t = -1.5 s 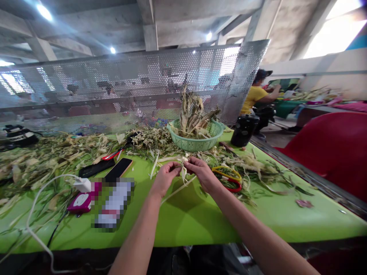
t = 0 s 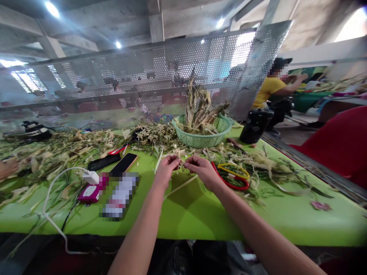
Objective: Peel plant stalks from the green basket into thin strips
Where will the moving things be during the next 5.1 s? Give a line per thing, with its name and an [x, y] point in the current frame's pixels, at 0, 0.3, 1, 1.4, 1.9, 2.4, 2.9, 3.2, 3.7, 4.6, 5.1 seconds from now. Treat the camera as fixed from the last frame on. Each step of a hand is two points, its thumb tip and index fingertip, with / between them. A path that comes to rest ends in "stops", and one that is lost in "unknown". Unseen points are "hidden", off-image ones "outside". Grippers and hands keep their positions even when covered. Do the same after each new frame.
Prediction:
small knotted piece of pale plant strips: [181, 162] [183, 161] [184, 162] [183, 159] [181, 159] [174, 159] [174, 156] [182, 157] [188, 149] [189, 154] [185, 154]
left hand: [182, 158]/[179, 160] [182, 159]/[181, 162] [183, 160]/[183, 162] [185, 163]/[186, 163] [181, 161]/[180, 163] [175, 157]/[173, 159] [173, 156]/[173, 158] [185, 166]/[186, 166] [192, 157]/[188, 156] [193, 160]/[191, 157] [183, 153]/[182, 154]
right hand: [184, 163]/[186, 166] [185, 161]/[187, 165] [189, 157]/[192, 162] [191, 155]/[196, 163] [188, 158]/[191, 160] [181, 165]/[185, 169] [186, 160]/[187, 157] [182, 155]/[182, 149] [188, 145]/[192, 150] [191, 151]/[195, 154] [192, 147]/[190, 152]

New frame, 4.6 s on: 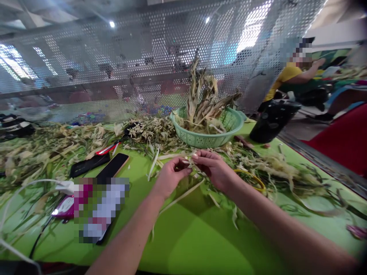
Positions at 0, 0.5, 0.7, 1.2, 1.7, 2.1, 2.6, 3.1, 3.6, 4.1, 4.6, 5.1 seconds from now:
small knotted piece of pale plant strips: [190, 160] [184, 161] [181, 161] [179, 162] [178, 164] [179, 163] [179, 163] [181, 163] [181, 161] [184, 163] [179, 158] [172, 166]
scissors with red and yellow handles: [250, 180] [250, 180] [250, 180] [250, 180] [250, 180] [250, 180] [250, 180] [250, 180] [250, 180] [250, 180] [250, 180] [227, 184]
left hand: [194, 169]/[192, 164] [182, 160]/[180, 159] [181, 160]/[177, 160] [180, 159]/[178, 161] [179, 159]/[174, 163] [179, 156]/[176, 163] [180, 159]/[176, 163] [181, 159]/[179, 161] [184, 162]/[183, 161] [186, 165]/[184, 166] [179, 158]/[178, 158] [175, 159]/[174, 157]
right hand: [192, 157]/[197, 160] [194, 153]/[191, 158] [184, 165]/[188, 166] [183, 166]/[186, 168] [183, 170]/[185, 170] [181, 169]/[184, 171] [181, 168]/[185, 169] [185, 163]/[185, 166] [185, 162]/[187, 162] [187, 161]/[188, 161] [190, 157]/[189, 155] [242, 185]/[224, 169]

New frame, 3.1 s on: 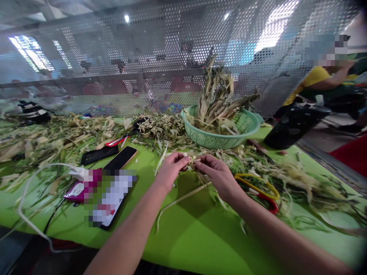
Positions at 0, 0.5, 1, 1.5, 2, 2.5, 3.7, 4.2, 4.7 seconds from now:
small knotted piece of pale plant strips: [191, 161] [192, 159] [194, 162] [190, 156] [182, 163] [178, 161] [180, 158] stops
scissors with red and yellow handles: [254, 190] [254, 190] [254, 190] [254, 190] [238, 187] [234, 186] [208, 180] stops
left hand: [192, 157]/[189, 159] [195, 160]/[193, 159] [196, 164]/[194, 164] [190, 156]/[189, 156] [186, 156]/[184, 155] [182, 154]/[182, 154] stops
right hand: [195, 161]/[195, 164] [196, 160]/[197, 160] [198, 159]/[199, 160] [201, 156]/[199, 154] [254, 190]/[235, 172] [250, 191]/[233, 171] [204, 179]/[198, 162] [207, 180]/[206, 161] [206, 179]/[201, 163]

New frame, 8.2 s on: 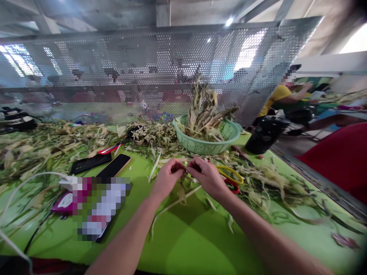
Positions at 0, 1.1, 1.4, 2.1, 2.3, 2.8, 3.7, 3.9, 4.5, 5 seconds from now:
left hand: [187, 170]/[186, 169] [188, 169]/[187, 166] [186, 168]/[186, 169] [186, 169]/[183, 167] [187, 171]/[183, 168] [184, 166]/[183, 164] [185, 165]/[184, 165] [183, 165]/[182, 164] [182, 164]/[179, 164] [180, 162]/[180, 165]
right hand: [188, 168]/[190, 170] [192, 160]/[193, 166] [196, 157]/[199, 163] [193, 159]/[191, 164] [188, 163]/[191, 167] [186, 165]/[191, 169] [184, 170]/[182, 169] [184, 168]/[182, 169] [183, 171]/[186, 171] [183, 169]/[185, 170]

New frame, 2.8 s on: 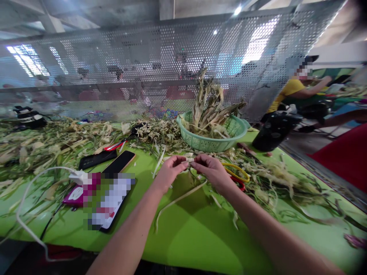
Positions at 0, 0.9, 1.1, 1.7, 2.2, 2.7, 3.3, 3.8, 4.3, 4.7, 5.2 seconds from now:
small knotted piece of pale plant strips: [190, 160] [188, 162] [187, 162] [186, 162] [185, 161] [186, 160] [183, 160] stops
left hand: [188, 163]/[187, 161] [189, 162]/[188, 161] [187, 161]/[186, 161] [186, 160]/[184, 161] [184, 158]/[184, 162] [185, 159]/[184, 160] [185, 160]/[184, 159] [182, 157]/[179, 158] [184, 160]/[182, 157] stops
right hand: [191, 162]/[195, 166] [188, 167]/[186, 166] [188, 165]/[186, 165] [187, 167]/[190, 167] [188, 165]/[190, 166] [189, 164]/[188, 164] [188, 164]/[186, 165] [185, 169]/[188, 168] stops

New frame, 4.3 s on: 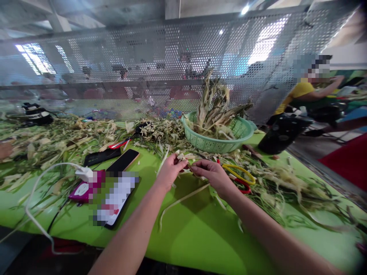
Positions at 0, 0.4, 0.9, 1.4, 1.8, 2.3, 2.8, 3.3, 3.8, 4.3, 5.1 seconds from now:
left hand: [189, 160]/[187, 158] [191, 164]/[188, 158] [190, 162]/[188, 159] [191, 162]/[189, 161] [191, 164]/[187, 158] [190, 164]/[185, 157] [186, 160]/[182, 155] [189, 162]/[184, 154] [191, 169]/[189, 157] [187, 160]/[182, 153] [187, 160]/[181, 153]
right hand: [191, 167]/[192, 170] [191, 168]/[192, 169] [191, 167]/[193, 171] [192, 167]/[194, 171] [192, 165]/[193, 170] [191, 166]/[194, 168] [190, 171]/[190, 162] [195, 164]/[195, 166] [197, 162]/[198, 165] [192, 166]/[192, 160] [190, 167]/[194, 171]

